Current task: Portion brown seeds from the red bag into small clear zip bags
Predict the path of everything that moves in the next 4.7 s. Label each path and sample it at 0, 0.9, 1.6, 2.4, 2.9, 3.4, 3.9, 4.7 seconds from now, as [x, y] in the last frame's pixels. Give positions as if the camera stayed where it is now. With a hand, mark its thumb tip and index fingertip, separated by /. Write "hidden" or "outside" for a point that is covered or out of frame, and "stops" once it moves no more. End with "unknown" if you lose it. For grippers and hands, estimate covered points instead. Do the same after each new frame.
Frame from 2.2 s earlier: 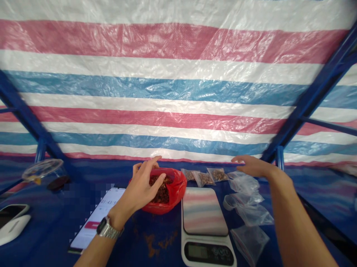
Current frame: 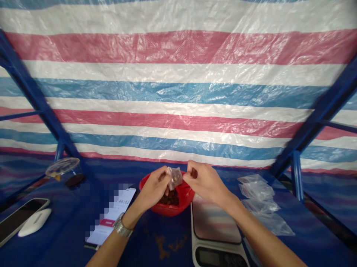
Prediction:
small clear zip bag: [175, 177] [170, 177] [176, 177] [172, 173] [176, 174] [205, 168] [238, 180] [238, 180]
small clear zip bag: [214, 182] [214, 182] [214, 182] [214, 182] [214, 182] [214, 182] [214, 182] [190, 179]
left hand: [177, 172]/[173, 181] [170, 170]/[169, 179] [177, 185]/[176, 168] [177, 181]/[176, 168] [179, 184]/[178, 166] [170, 172]/[171, 160] [169, 170]/[173, 163] [186, 177]/[188, 178]
right hand: [187, 176]/[190, 180] [184, 162]/[184, 166] [179, 171]/[180, 160] [183, 167]/[180, 159] [187, 171]/[178, 164] [214, 164]/[212, 166] unknown

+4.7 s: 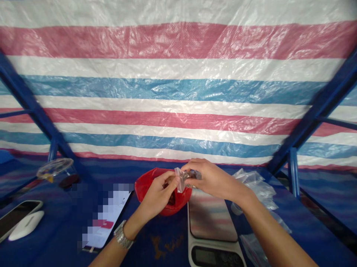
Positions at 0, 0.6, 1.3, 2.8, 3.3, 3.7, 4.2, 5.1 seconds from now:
small clear zip bag: [185, 178] [174, 180] [173, 180] [164, 173] [162, 176] [159, 179] [156, 180] [184, 171]
left hand: [181, 176]/[184, 177] [180, 176]/[178, 183] [181, 179]/[177, 187] [170, 181]/[172, 165] [169, 183]/[172, 165] [168, 183]/[173, 166] [167, 182]/[174, 166] [174, 181]/[171, 159]
right hand: [185, 180]/[180, 179] [184, 172]/[178, 168] [179, 184]/[182, 189] [176, 169]/[173, 160] [177, 169]/[173, 161] [176, 171]/[169, 165] [176, 170]/[169, 167] [201, 162]/[194, 158]

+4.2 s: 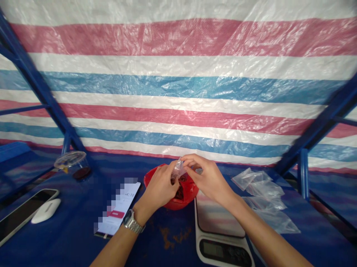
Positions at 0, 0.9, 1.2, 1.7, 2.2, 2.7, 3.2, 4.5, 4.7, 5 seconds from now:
small clear zip bag: [178, 170] [197, 165] [228, 167] [232, 173] stops
small clear zip bag: hidden [206, 174] [206, 174] [205, 173] [199, 166] [189, 173] [189, 174] [178, 170] [180, 172] [182, 173]
left hand: [175, 178]/[182, 163] [182, 177]/[180, 156] [180, 173]/[179, 156] [175, 168]/[177, 161] [182, 168]/[184, 170] [187, 170]/[182, 179] [189, 172]/[184, 179] [184, 167]/[180, 176] [184, 170]/[180, 178] [181, 172]/[176, 180]
right hand: [186, 166]/[180, 162] [209, 160]/[201, 156] [240, 160]/[231, 157] [208, 177]/[204, 172] [205, 167]/[201, 165] [191, 175]/[189, 174] [184, 177]/[189, 182] [181, 170]/[182, 177] [182, 175]/[183, 181] [189, 172]/[192, 176]

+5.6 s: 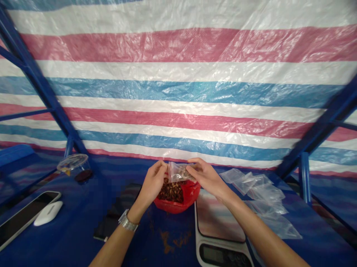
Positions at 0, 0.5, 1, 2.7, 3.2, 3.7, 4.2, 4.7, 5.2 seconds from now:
small clear zip bag: [180, 173] [185, 177] [177, 181] hidden hidden [172, 172] [176, 178] [180, 172] [179, 168]
left hand: [168, 167]/[167, 172] [151, 181]/[159, 169] [156, 174]/[162, 160] [185, 181]/[182, 161] unknown
right hand: [186, 167]/[186, 164] [192, 170]/[189, 162] [181, 177]/[178, 167] [177, 186]/[164, 191] [153, 180]/[153, 172] [139, 179]/[125, 176] [180, 171]/[174, 164] [187, 164]/[175, 153] [185, 166]/[174, 153]

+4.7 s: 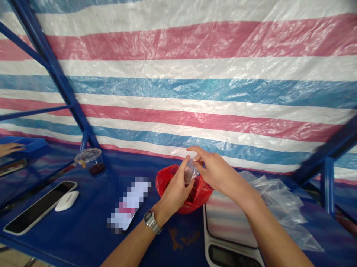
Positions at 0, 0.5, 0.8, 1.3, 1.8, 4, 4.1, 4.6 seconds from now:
red plastic bag of seeds: [186, 191] [186, 191] [186, 191] [186, 191] [185, 189] [181, 183] [180, 185] [184, 184]
small clear zip bag: [191, 171] [191, 167] [198, 169] [237, 180] [242, 181] stops
left hand: [194, 182]/[185, 157] [193, 178]/[185, 154] [195, 179]/[189, 157] [167, 168]/[162, 162] [161, 166]/[166, 156] [164, 187]/[178, 168] [167, 177]/[178, 164] [180, 173]/[188, 173]
right hand: [197, 163]/[185, 151] [196, 165]/[184, 151] [206, 163]/[196, 158] [250, 174]/[241, 172] [204, 186]/[202, 188] unknown

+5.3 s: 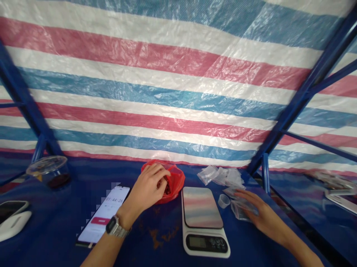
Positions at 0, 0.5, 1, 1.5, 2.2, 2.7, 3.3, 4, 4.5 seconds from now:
small clear zip bag: [208, 175] [208, 175] [204, 176] [204, 176] [186, 183] [179, 181] [147, 165] [142, 163] [144, 167]
small clear zip bag: [243, 211] [249, 215] stops
left hand: [161, 177]/[169, 179] [151, 192]/[165, 175] unknown
right hand: [245, 209]/[235, 194] [178, 192]/[170, 184] [198, 171]/[194, 169] [205, 179]/[202, 170] [187, 181]/[186, 171] [201, 186]/[196, 175] [210, 183]/[206, 176] [173, 179]/[161, 173] [166, 185]/[152, 178]

